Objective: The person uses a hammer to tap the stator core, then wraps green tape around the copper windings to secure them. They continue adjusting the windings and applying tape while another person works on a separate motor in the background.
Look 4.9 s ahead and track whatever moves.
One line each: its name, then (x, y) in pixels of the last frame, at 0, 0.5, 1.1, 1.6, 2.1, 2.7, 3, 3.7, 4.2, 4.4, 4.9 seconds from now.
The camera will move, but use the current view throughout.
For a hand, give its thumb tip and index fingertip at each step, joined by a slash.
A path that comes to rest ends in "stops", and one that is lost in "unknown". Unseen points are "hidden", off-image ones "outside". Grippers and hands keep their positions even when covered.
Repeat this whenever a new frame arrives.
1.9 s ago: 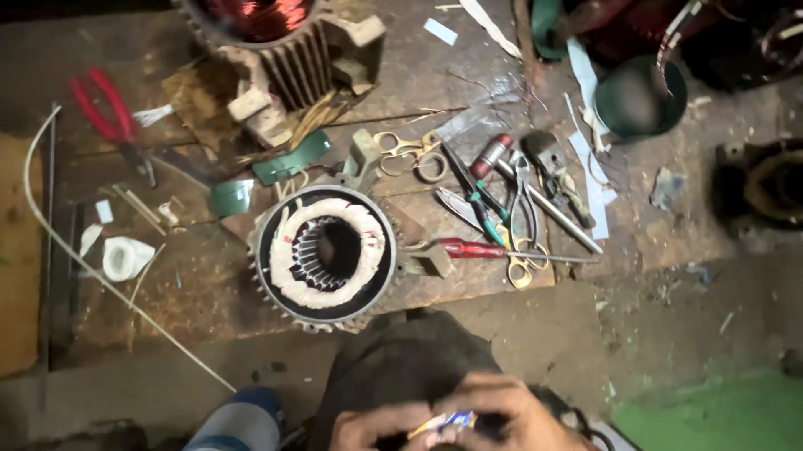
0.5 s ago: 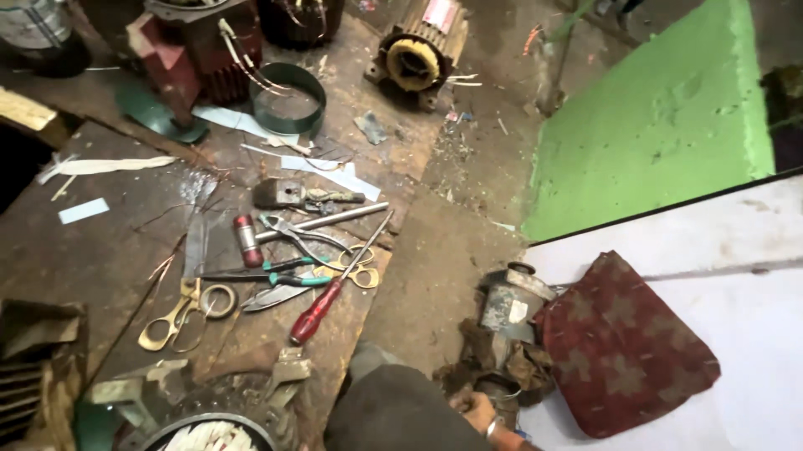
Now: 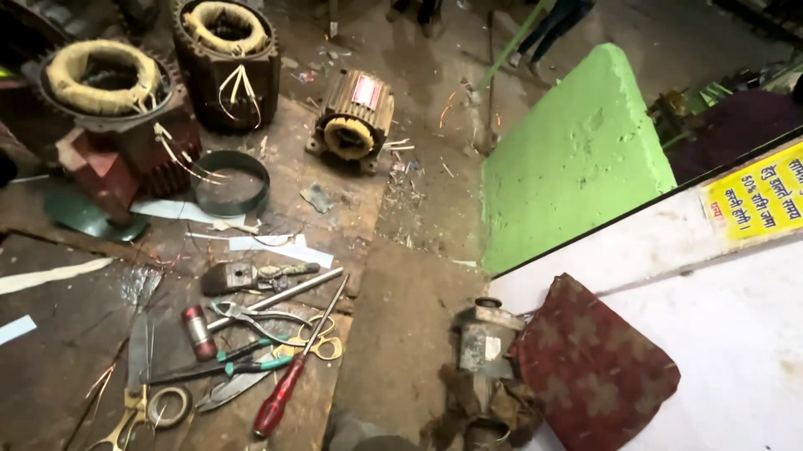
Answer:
red-tipped mallet with metal handle: (238, 317) (238, 317) (238, 317) (238, 317) (215, 309) (182, 406) outside outside outside outside outside
right hand: (410, 428)/(414, 416) (387, 438)/(379, 424) (387, 377)/(363, 385) (184, 320)/(178, 304) (228, 316)/(204, 305) (215, 354)/(193, 362) outside outside (251, 385)/(205, 436) outside outside

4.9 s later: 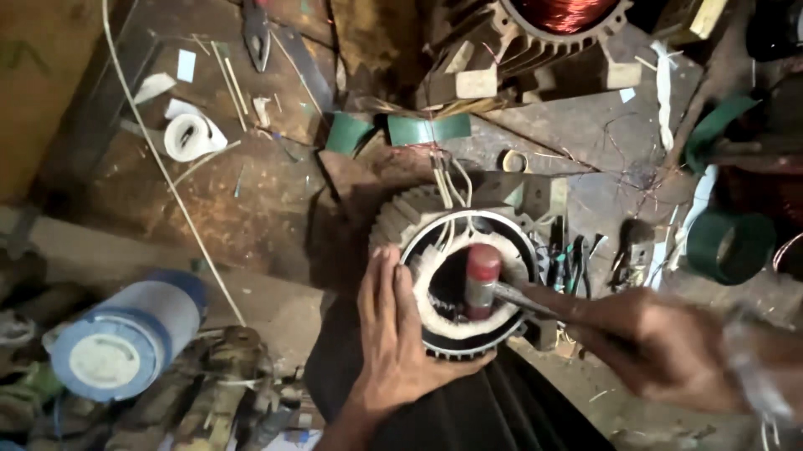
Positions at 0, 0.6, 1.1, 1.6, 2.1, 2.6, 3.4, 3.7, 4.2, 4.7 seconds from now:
red-tipped mallet with metal handle: (508, 293) (658, 205) (511, 297) (707, 310) (468, 325) (657, 311) (529, 254) (575, 130) (484, 268) (565, 85)
left hand: (487, 346)/(397, 262) (489, 349)/(386, 265) (489, 348)/(388, 263) (484, 352)/(391, 269) (472, 361)/(392, 278) (475, 365)/(391, 282) (490, 345)/(381, 271) (488, 341)/(376, 263) (487, 338)/(378, 250) (485, 341)/(371, 245)
right hand: (563, 351)/(540, 331) (607, 332)/(595, 302) (566, 377)/(575, 355) (611, 376)/(619, 334) (503, 387)/(514, 334) (494, 414)/(500, 361) (604, 307)/(577, 277) (617, 230)/(596, 154) (592, 278)/(546, 258) (642, 183)/(590, 134)

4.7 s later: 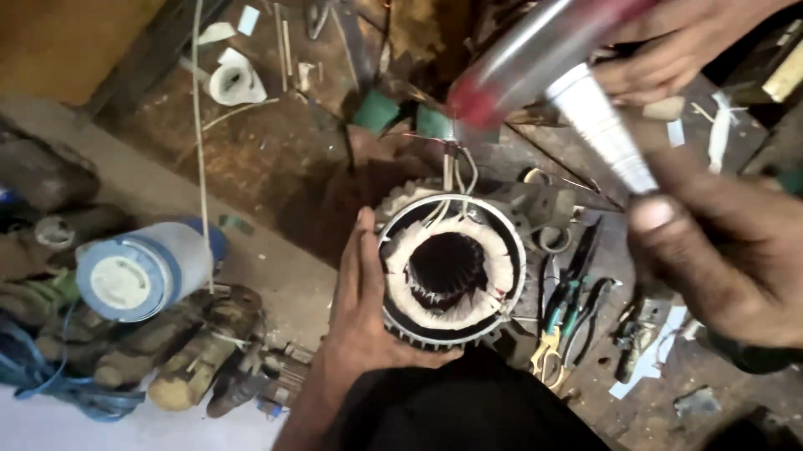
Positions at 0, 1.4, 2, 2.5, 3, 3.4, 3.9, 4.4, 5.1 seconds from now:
finned motor stator with white-wrapped windings: (447, 266) (445, 283) (449, 281) (449, 271) (449, 278) (450, 278) (449, 284) (447, 281) (443, 287)
red-tipped mallet with metal handle: (580, 98) (487, 313) (508, 242) (498, 389) (477, 272) (451, 330) (482, 309) (383, 359) (412, 329)
left hand: (456, 351)/(363, 223) (433, 362)/(383, 208) (434, 349)/(382, 209) (421, 362)/(381, 212) (437, 346)/(382, 205) (436, 354)/(382, 206) (435, 349)/(378, 211) (419, 361)/(406, 262) (373, 347)/(433, 199)
right hand: (645, 221)/(605, 161) (537, 364)/(480, 363) (601, 285)/(537, 258) (582, 335)/(543, 347) (554, 325)/(508, 291) (533, 371)/(479, 332) (501, 420)/(463, 366) outside/(431, 391) (374, 430)/(401, 388)

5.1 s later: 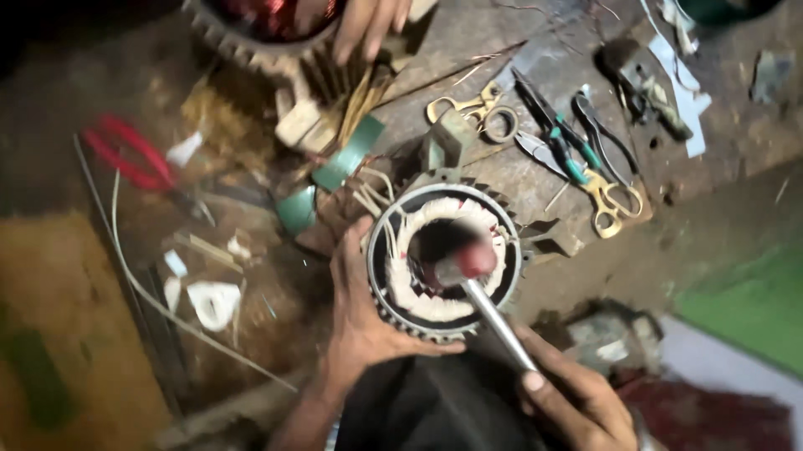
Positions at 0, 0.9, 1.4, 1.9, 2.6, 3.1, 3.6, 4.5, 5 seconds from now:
finned motor stator with white-wrapped windings: (442, 258) (435, 268) (435, 268) (436, 269) (433, 269) (432, 271) (432, 269) (439, 259) (439, 254)
red-tipped mallet with metal handle: (477, 294) (421, 316) (434, 310) (577, 354) (445, 313) (444, 330) (491, 321) (514, 223) (514, 384)
left hand: (454, 345)/(358, 222) (441, 360)/(369, 245) (434, 360)/(364, 250) (438, 355)/(367, 252) (434, 355)/(360, 252) (441, 360)/(370, 256) (442, 363)/(376, 248) (448, 352)/(363, 228) (499, 333)/(351, 270)
right hand: (532, 388)/(519, 338) (435, 415)/(445, 367) (428, 420)/(445, 375) (482, 450)/(512, 418) (426, 414)/(449, 367) (425, 433)/(445, 384) outside/(506, 395) (641, 275)/(595, 232) (617, 326)/(579, 329)

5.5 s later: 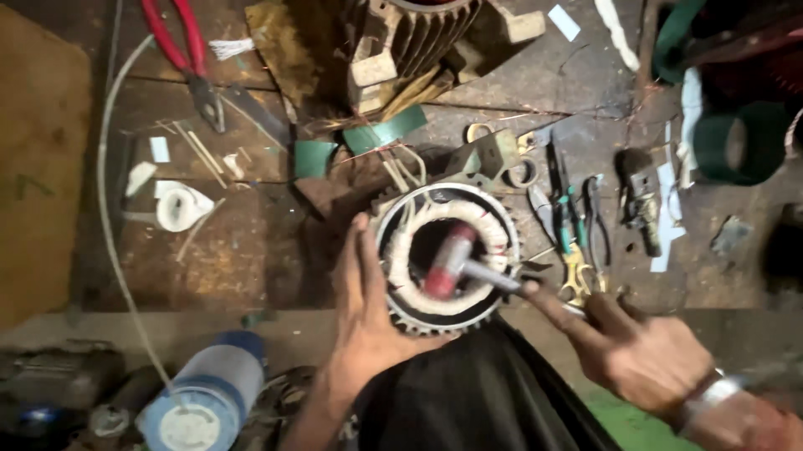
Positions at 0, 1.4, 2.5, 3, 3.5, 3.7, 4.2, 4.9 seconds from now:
finned motor stator with white-wrapped windings: (445, 254) (444, 258) hidden hidden (450, 225) (430, 233) (449, 275) (462, 314)
red-tipped mallet with metal handle: (483, 273) (482, 290) (503, 213) (586, 176) (603, 183) stops
left hand: (449, 334)/(355, 229) (453, 351)/(352, 228) unknown
right hand: (575, 356)/(551, 326) (578, 316)/(560, 332) (537, 253)/(547, 225) (608, 205)/(636, 178) (430, 240)/(479, 149) (444, 232)/(471, 161) (498, 283)/(510, 224) (509, 349)/(531, 318)

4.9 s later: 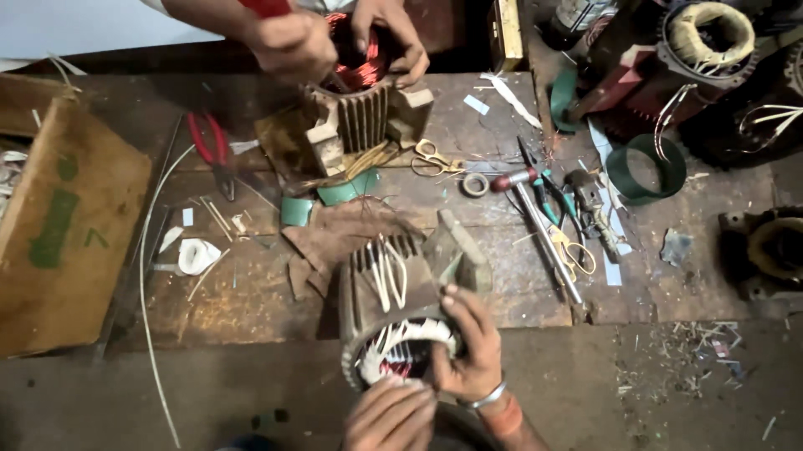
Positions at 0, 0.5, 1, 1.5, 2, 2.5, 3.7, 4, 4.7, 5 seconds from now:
finned motor stator with white-wrapped windings: (401, 313) (401, 321) (407, 333) (429, 359) (507, 319) (508, 318) (479, 299) (428, 280) (427, 263) (432, 262)
brown cloth rag: (333, 244) (333, 244) (333, 244) (333, 244) (333, 244) (352, 265) (254, 265) stops
left hand: (424, 406)/(414, 389) (339, 310)/(377, 300) (351, 321)/(364, 307) (374, 354)/(387, 346) (462, 307)/(426, 289) (396, 287)/(384, 247) (447, 248)/(449, 231) (412, 228)/(404, 214) (385, 217)/(376, 199) (177, 319)/(154, 309)
right hand: (442, 337)/(448, 298) (438, 360)/(472, 323) (467, 327)/(489, 286) (524, 366)/(529, 357) (600, 327)/(598, 326) (603, 327)/(595, 326) (540, 335)/(538, 340) (486, 302)/(493, 305) (488, 247)/(504, 245) (496, 254)/(503, 245)

